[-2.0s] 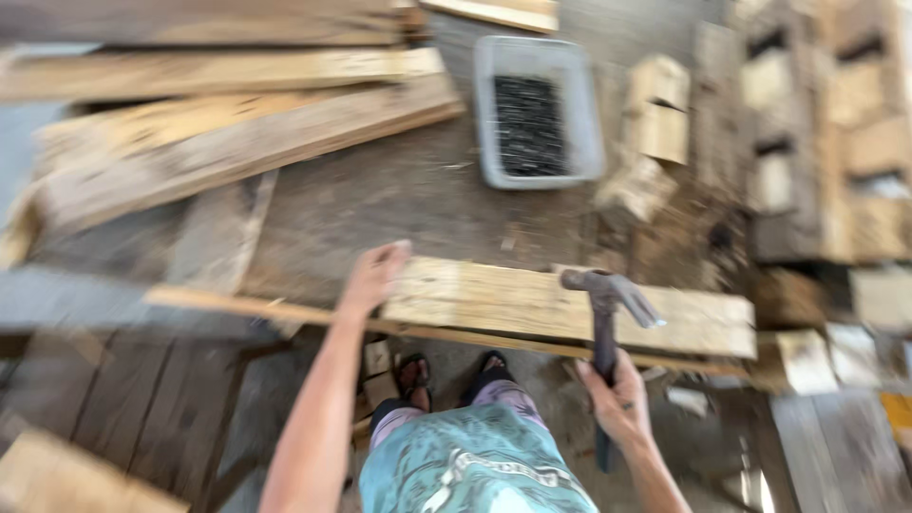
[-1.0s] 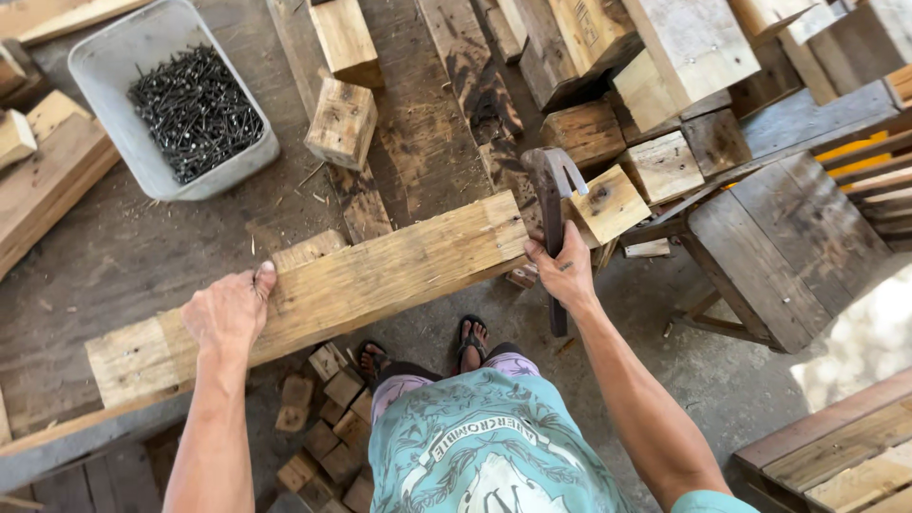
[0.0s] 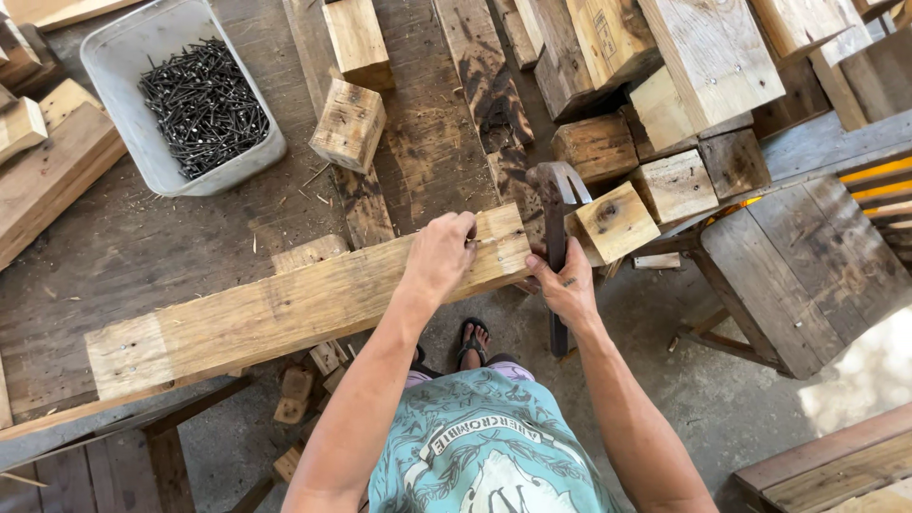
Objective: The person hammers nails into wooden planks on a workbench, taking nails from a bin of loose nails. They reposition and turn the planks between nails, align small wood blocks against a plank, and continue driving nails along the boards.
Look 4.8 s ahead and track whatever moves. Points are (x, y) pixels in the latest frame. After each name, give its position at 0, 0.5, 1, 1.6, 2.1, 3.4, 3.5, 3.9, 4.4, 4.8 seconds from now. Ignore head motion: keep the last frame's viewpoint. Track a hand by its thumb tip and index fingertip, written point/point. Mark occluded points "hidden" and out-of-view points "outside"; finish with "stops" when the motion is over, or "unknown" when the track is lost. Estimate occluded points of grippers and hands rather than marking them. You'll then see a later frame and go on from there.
claw hammer: (556, 232) (553, 234) (684, 200) (657, 231) (559, 255) (760, 282) (688, 282) (768, 227) (682, 243) (551, 257)
long pale wooden plank: (311, 302) (312, 302) (312, 300) (308, 300) (297, 305) (289, 303) (290, 305) (286, 302) (285, 303) (290, 297)
steel nail: (472, 241) (485, 228) (480, 233) (489, 232) (489, 232) (489, 232) (489, 232) (489, 232) (489, 232) hidden
left hand: (474, 240)/(471, 230) (490, 235)/(486, 226) (491, 237)/(487, 231) (439, 234)/(432, 224) (436, 231)/(427, 231) (441, 229)/(432, 228) (442, 228)/(433, 229) (443, 229)/(433, 227) (443, 228)/(433, 224) (448, 223)/(437, 219)
right hand: (529, 255)/(541, 247) (527, 257)/(540, 247) (619, 264)/(641, 243) (629, 296)/(650, 273) (565, 292)/(583, 277) (748, 289)/(756, 279) (666, 315)/(677, 300) (653, 292)/(663, 286) (626, 298)/(638, 298) (542, 293)/(554, 285)

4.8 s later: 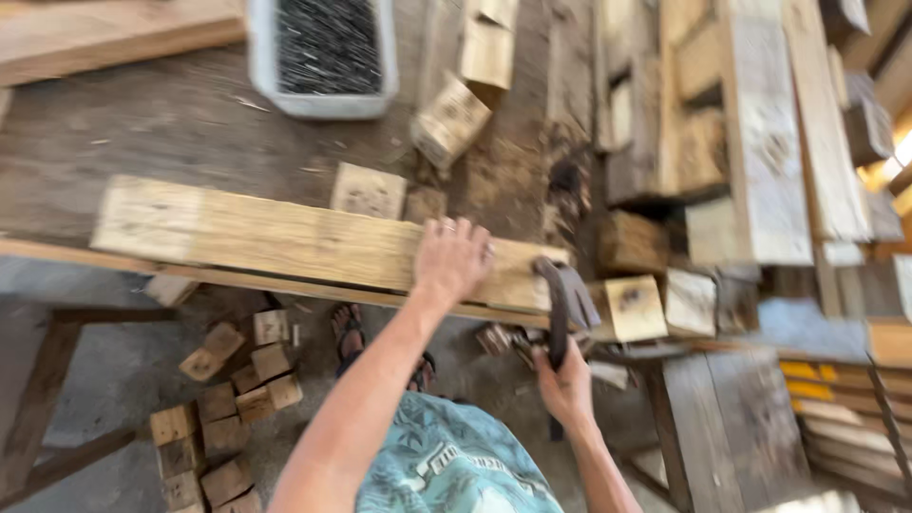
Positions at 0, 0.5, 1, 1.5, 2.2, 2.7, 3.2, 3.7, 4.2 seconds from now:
claw hammer: (560, 321) (563, 293) (563, 305) (565, 324) (549, 349) (540, 351) (513, 343) (507, 331) (526, 334)
long pale wooden plank: (328, 247) (358, 252) (366, 249) (356, 248) (356, 248) (356, 248) (374, 274) (375, 276) (370, 258)
small wood block with nail holes: (368, 192) (368, 192) (368, 192) (368, 192) (368, 192) (368, 192) (373, 231) hidden hidden
few steel nails: hidden hidden hidden hidden (307, 46) (312, 148) hidden hidden hidden
left hand: (491, 250)/(480, 242) (321, 179)/(292, 163) (313, 197)/(293, 197) (290, 97)/(287, 82) (335, 50)/(334, 50) (319, 124)/(327, 131) (355, 221)/(347, 226) (348, 240)/(336, 241) (331, 249)/(309, 258)
right hand: (539, 349)/(552, 346) (536, 327)/(545, 332) (531, 333)/(543, 342) (522, 338)/(533, 353) (498, 354)/(501, 368) (492, 345)/(494, 357) (473, 340)/(477, 352) (467, 337)/(473, 347) (495, 341)/(505, 341)

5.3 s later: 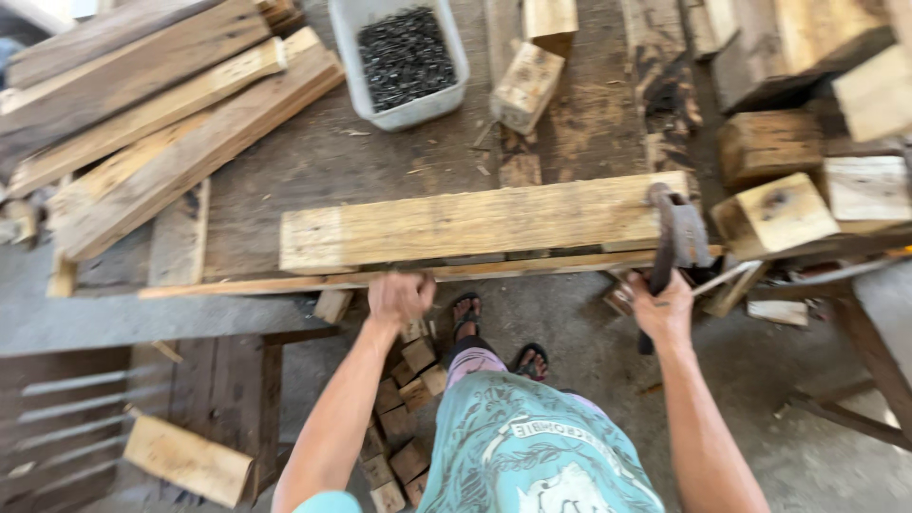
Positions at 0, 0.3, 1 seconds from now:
left hand: (440, 267)/(430, 281) (577, 261)/(560, 279) (582, 308)/(573, 314)

